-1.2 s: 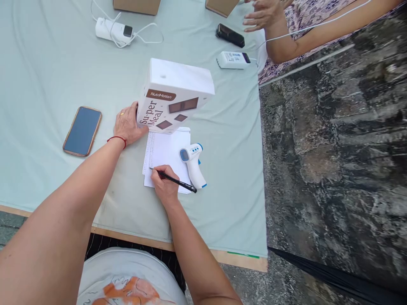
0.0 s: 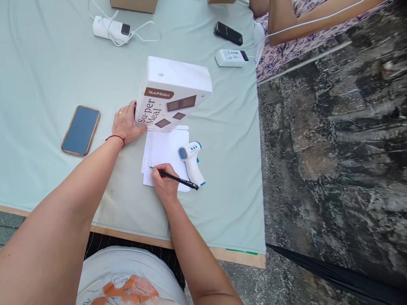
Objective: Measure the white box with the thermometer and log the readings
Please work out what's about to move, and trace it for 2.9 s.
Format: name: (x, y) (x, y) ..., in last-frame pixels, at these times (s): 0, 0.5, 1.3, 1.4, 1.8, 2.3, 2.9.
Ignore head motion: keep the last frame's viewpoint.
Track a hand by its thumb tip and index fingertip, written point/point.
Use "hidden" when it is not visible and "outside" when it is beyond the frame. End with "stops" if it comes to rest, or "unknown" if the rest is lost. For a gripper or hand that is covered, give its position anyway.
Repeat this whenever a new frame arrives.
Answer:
white Super Meal box: (173, 94) (173, 94) (173, 94) (173, 94) (171, 92) (159, 97) (154, 100)
white and blue infrared thermometer: (192, 162) (192, 162) (192, 162) (192, 162) (192, 162) (188, 155) (181, 102)
black pen: (175, 178) (175, 178) (175, 178) (175, 178) (171, 180) (156, 175) (156, 175)
left hand: (144, 125)/(141, 100) (143, 125)/(141, 101) (143, 125)/(140, 102) (143, 125)/(140, 102) (149, 115)/(140, 109) (137, 107)/(134, 110) (134, 110)/(131, 110)
right hand: (155, 170)/(154, 172) (156, 170)/(155, 172) (157, 170)/(157, 172) (156, 170)/(156, 173) (167, 168)/(163, 159) (180, 161)/(190, 157) (172, 111)/(165, 118)

